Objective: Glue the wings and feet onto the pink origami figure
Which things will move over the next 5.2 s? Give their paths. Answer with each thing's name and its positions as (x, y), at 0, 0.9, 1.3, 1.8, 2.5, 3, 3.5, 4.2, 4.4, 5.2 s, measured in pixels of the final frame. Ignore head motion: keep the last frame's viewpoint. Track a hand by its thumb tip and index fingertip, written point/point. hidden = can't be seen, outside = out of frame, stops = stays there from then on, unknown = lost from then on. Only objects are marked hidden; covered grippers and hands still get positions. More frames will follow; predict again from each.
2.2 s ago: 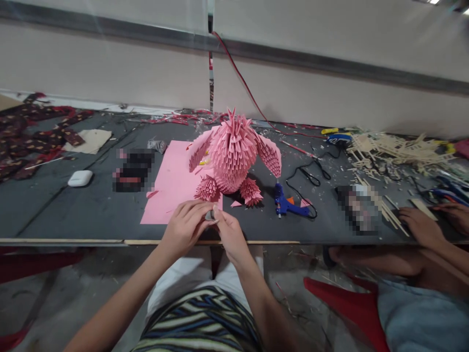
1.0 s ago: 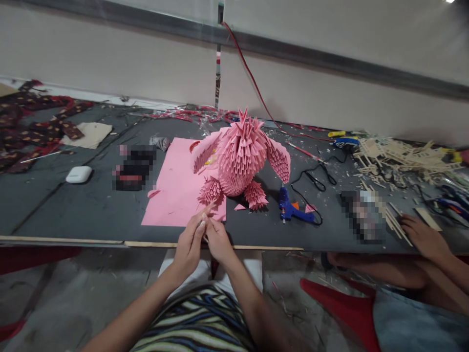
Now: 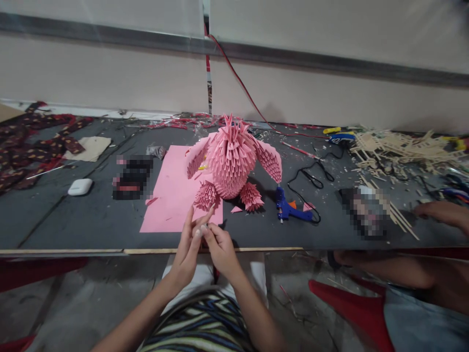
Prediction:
small gray clay piece: (203, 229) (210, 233) (203, 228) (209, 226) (203, 222) (192, 221) (205, 228) (205, 237) (205, 236) (202, 228)
left hand: (197, 234)/(195, 207) (207, 235)/(215, 214) (202, 225)/(213, 219) (207, 227)/(207, 203) (197, 229)/(198, 204) (189, 221)/(193, 219) (204, 230)/(204, 228) (205, 235)/(208, 227) (204, 231)/(209, 227) (205, 230)/(214, 216)
right hand: (202, 229)/(204, 242) (211, 223)/(207, 236) (204, 225)/(204, 241) (206, 225)/(202, 233) (200, 222)/(198, 235) (193, 220)/(180, 229) (212, 221)/(197, 232) (215, 229)/(203, 237) (203, 235)/(205, 238) (204, 222)/(203, 237)

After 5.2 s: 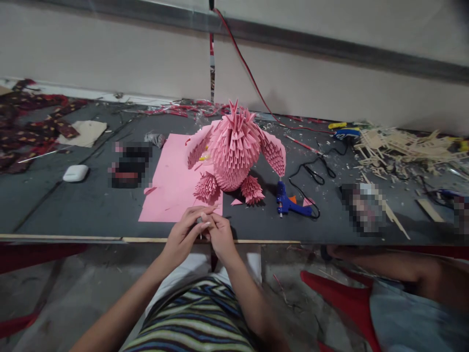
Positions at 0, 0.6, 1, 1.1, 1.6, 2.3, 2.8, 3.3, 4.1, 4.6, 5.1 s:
small gray clay piece: (202, 220) (212, 216) (215, 218) (214, 219) (212, 213) (212, 223) (204, 230) hidden hidden hidden hidden
large crumpled gray lump: (155, 139) (155, 139) (155, 139) (155, 139) (155, 139) (155, 139) (149, 132) (201, 195) (209, 211) (207, 212) (210, 209)
left hand: (204, 221)/(214, 208) (203, 214)/(208, 190) (213, 222)/(214, 214) (214, 222)/(212, 221) (207, 214)/(215, 200) (165, 156)/(155, 148) (163, 140)/(146, 131) (204, 208)/(196, 183) (197, 209)/(208, 198) (196, 210)/(197, 197) (201, 214)/(190, 201)
right hand: (204, 214)/(203, 228) (217, 210)/(209, 224) (220, 211)/(215, 231) (218, 212)/(214, 234) (214, 212)/(205, 221) (216, 214)/(212, 218) (203, 225)/(202, 228) (209, 203)/(202, 205) (214, 216)/(204, 214) (207, 218)/(208, 217) (212, 216)/(205, 215)

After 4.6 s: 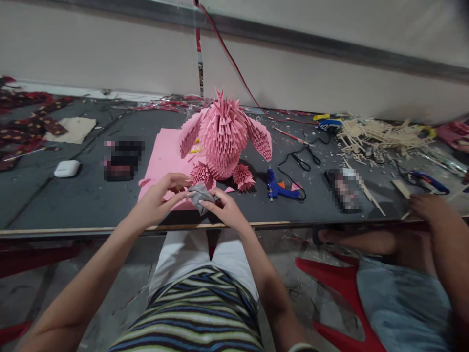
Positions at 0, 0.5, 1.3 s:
large crumpled gray lump: (202, 197) (203, 194) (203, 187)

